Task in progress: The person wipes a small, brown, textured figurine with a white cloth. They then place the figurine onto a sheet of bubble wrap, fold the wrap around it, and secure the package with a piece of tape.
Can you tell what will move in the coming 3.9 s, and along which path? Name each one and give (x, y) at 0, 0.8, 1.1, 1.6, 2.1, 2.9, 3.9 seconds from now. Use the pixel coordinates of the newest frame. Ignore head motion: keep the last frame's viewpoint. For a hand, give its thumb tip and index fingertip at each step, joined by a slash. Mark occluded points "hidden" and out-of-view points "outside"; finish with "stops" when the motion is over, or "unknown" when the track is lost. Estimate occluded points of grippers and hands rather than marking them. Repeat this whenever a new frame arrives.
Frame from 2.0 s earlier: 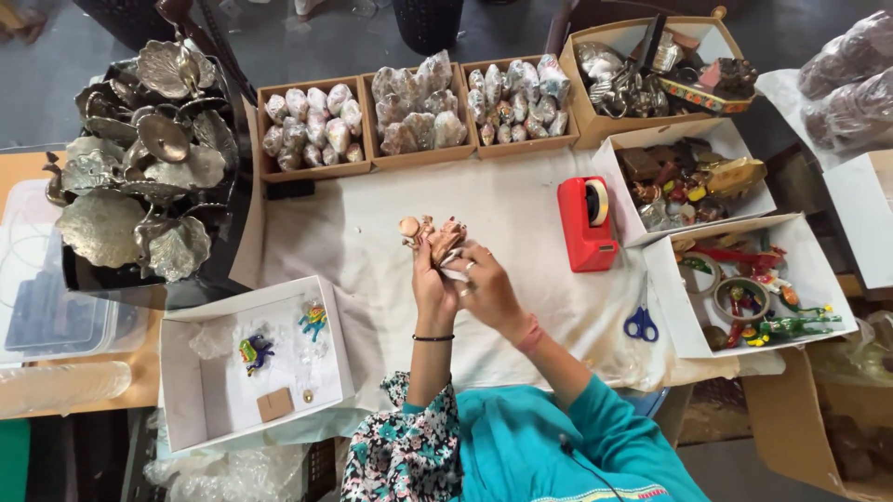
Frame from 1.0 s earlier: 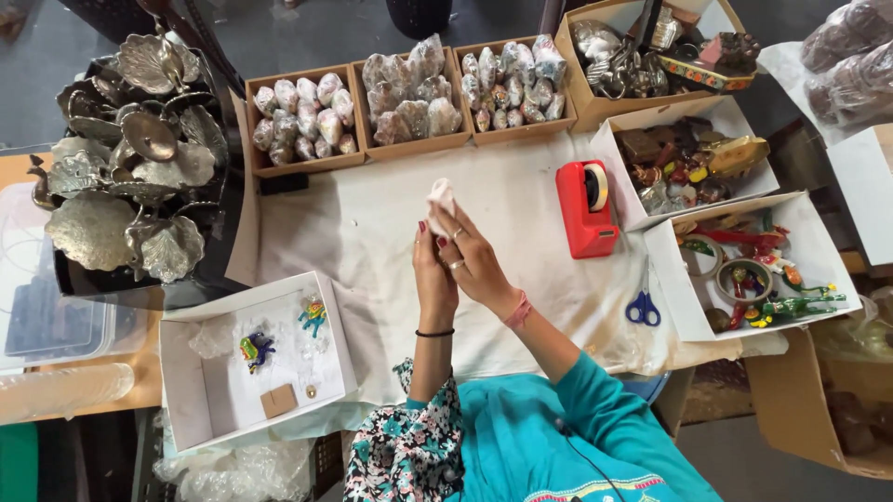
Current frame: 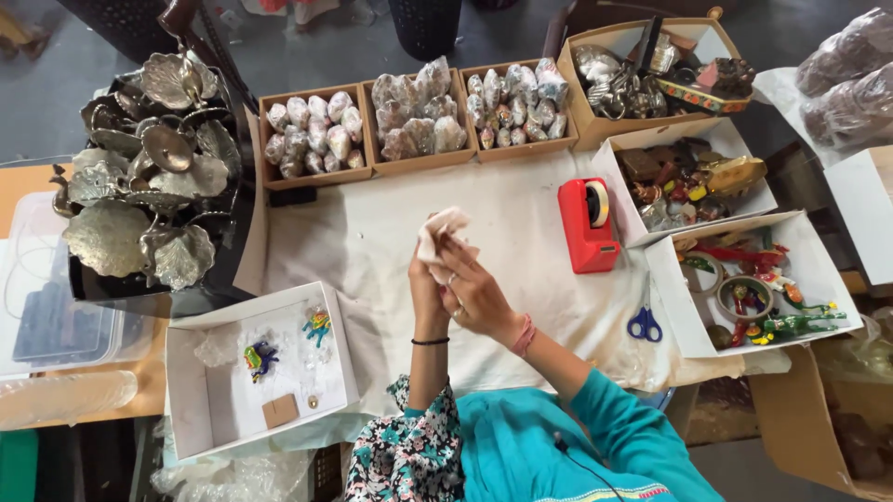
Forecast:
small white wiping cloth: (442, 237) (454, 225) (458, 220) (429, 241) (492, 274) (450, 253) (469, 253)
left hand: (420, 236)/(441, 220) (430, 239)/(446, 229) (422, 235)/(437, 217) (402, 237)/(433, 215) (394, 237)/(422, 219) (419, 233)/(447, 218) (412, 235)/(431, 218)
right hand: (447, 283)/(426, 256) (445, 273)/(431, 242) (461, 253)/(456, 222) (443, 279)/(435, 267) (493, 279)/(486, 265) (463, 264)/(451, 246) (467, 262)/(463, 259)

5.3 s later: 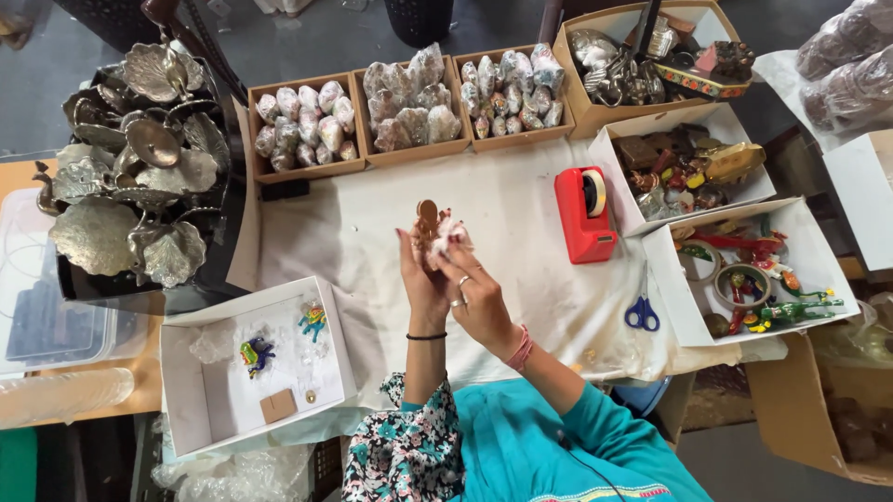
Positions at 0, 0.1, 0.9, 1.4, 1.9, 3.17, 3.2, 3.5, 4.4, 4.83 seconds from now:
small brown figurine: (428, 230) (434, 227) (454, 237) (438, 250) (464, 253) stops
small white wiping cloth: (448, 243) (437, 241) (455, 253) (574, 278) stops
left hand: (405, 229)/(429, 209) (403, 232)/(436, 212) (430, 235)/(458, 231) (450, 252)/(423, 243) (448, 288)/(405, 264) (345, 433)/(313, 444) (343, 443)/(311, 456) (303, 497)/(275, 488) outside outside
right hand: (459, 273)/(444, 250) (446, 279)/(427, 262) (460, 278)/(452, 270) (564, 332)/(568, 314) (526, 341)/(521, 325) (529, 306)/(527, 303) (529, 307)/(527, 303) (528, 320)/(529, 311) (343, 490)/(332, 484) (343, 480)/(327, 491)

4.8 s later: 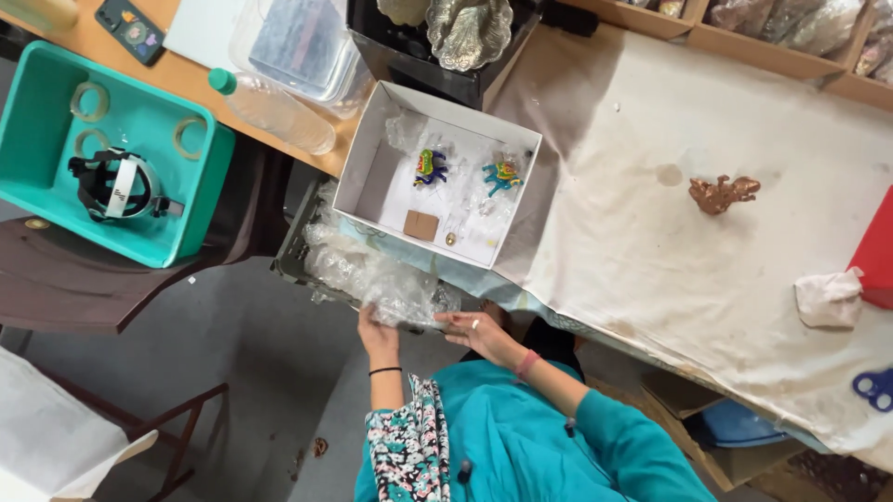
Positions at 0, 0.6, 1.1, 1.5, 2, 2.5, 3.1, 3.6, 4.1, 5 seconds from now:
clear bubble wrap sheet: (412, 300) (454, 307) (527, 311) (578, 315) (598, 314) (667, 293) (691, 277) (671, 285) (659, 286) (613, 254)
left hand: (368, 307)/(363, 294) (378, 287)/(390, 275) (361, 274)/(340, 270) (414, 293)/(412, 274) (406, 281)/(387, 273) (623, 327)/(628, 311) (611, 266)/(621, 271) (629, 287)/(630, 275) (663, 285)/(638, 240) (641, 275)/(652, 252)
right hand: (456, 316)/(438, 314) (519, 312)/(496, 317) (607, 313)/(616, 293) (644, 324)/(667, 291) (685, 323)/(703, 291) (745, 294)/(741, 272) (776, 296)/(787, 286) (749, 317)/(749, 313) (713, 338)/(724, 337) (673, 279)/(684, 269)

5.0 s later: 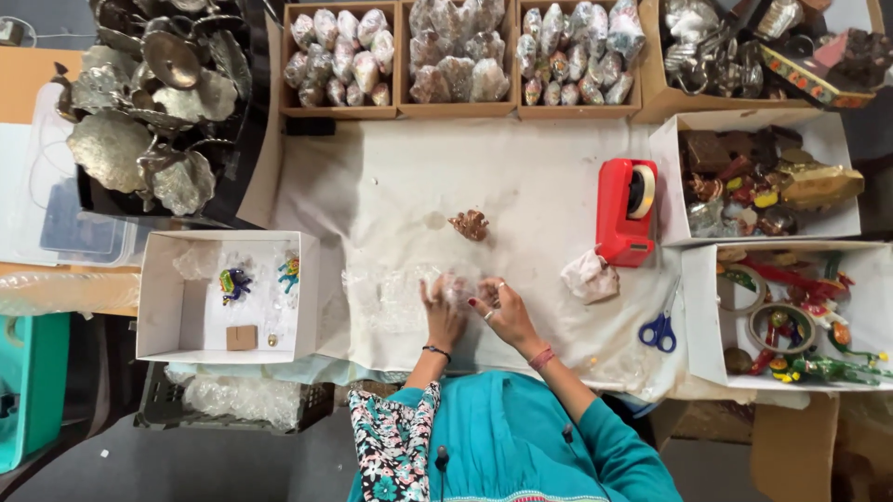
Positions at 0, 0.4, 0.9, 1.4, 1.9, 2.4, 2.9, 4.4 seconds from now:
clear bubble wrap sheet: (426, 296) (443, 301) (441, 294) (439, 293) (436, 293) (432, 298) (438, 293) (442, 294)
left hand: (465, 300)/(462, 278) (466, 298)/(478, 275) (472, 288)/(497, 262) (473, 283)/(491, 254) (471, 282)/(489, 252) (475, 284)/(492, 259) (473, 286)/(498, 260) (485, 291)/(489, 266)
right hand: (471, 303)/(480, 289) (533, 284)/(536, 274) (531, 280)/(523, 273) (530, 278)/(526, 272) (512, 275)/(509, 277) (499, 260)/(505, 259) (516, 258)/(521, 258) (500, 282)/(500, 266)

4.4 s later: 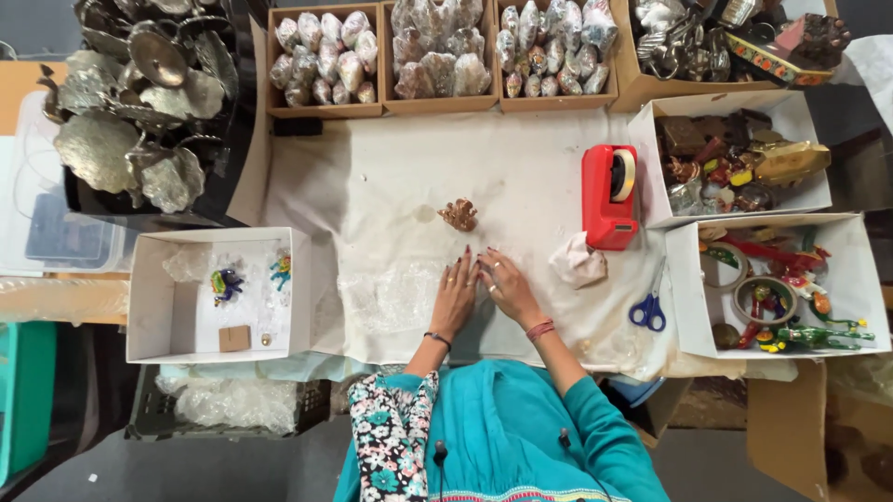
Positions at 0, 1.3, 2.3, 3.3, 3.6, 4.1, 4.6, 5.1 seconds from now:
small brown figurine: (458, 213) (458, 213) (458, 213) (457, 213) (505, 203) (457, 228) (444, 250) (444, 261)
clear bubble wrap sheet: (431, 289) (421, 281) (429, 251) stops
left hand: (473, 285)/(476, 260) (395, 314)/(380, 286) (457, 291)/(436, 256) (441, 288)/(430, 261) (455, 262)/(434, 232) (466, 284)/(466, 265) (466, 305)/(469, 284) (449, 295)/(427, 276)
right hand: (488, 273)/(486, 258) (486, 292)/(488, 261) (483, 291)/(487, 262) (451, 222)/(462, 203) (504, 203)/(511, 189) (445, 243)/(463, 211) (450, 266)/(443, 245) (456, 274)/(447, 239)

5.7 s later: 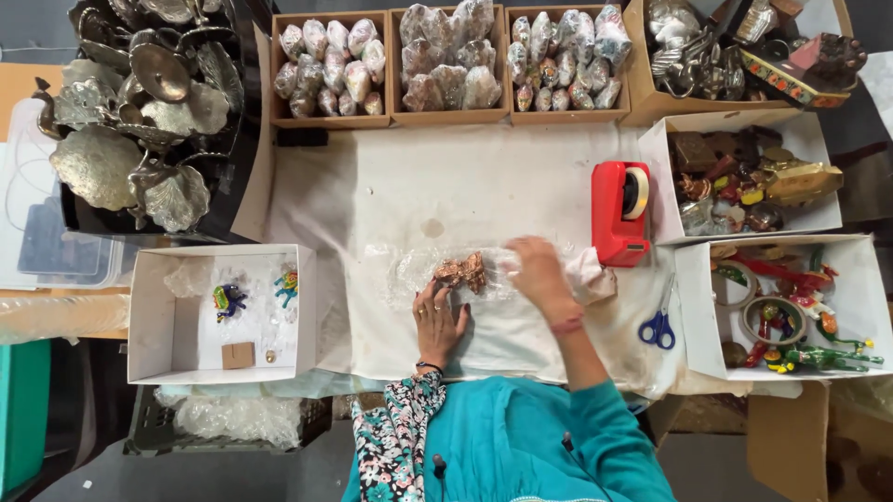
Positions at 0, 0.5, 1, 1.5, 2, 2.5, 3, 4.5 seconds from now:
left hand: (465, 306)/(444, 286) (464, 306)/(445, 287) (464, 308)/(445, 288) (464, 308)/(445, 289) (463, 295)/(463, 292) (459, 276)/(460, 269) (463, 277)/(458, 271) (392, 302)/(404, 294)
right hand: (501, 267)/(505, 249) (477, 286)/(472, 265) (484, 290)/(467, 271) (480, 286)/(467, 273) (485, 285)/(467, 274) (473, 279)/(469, 272) stops

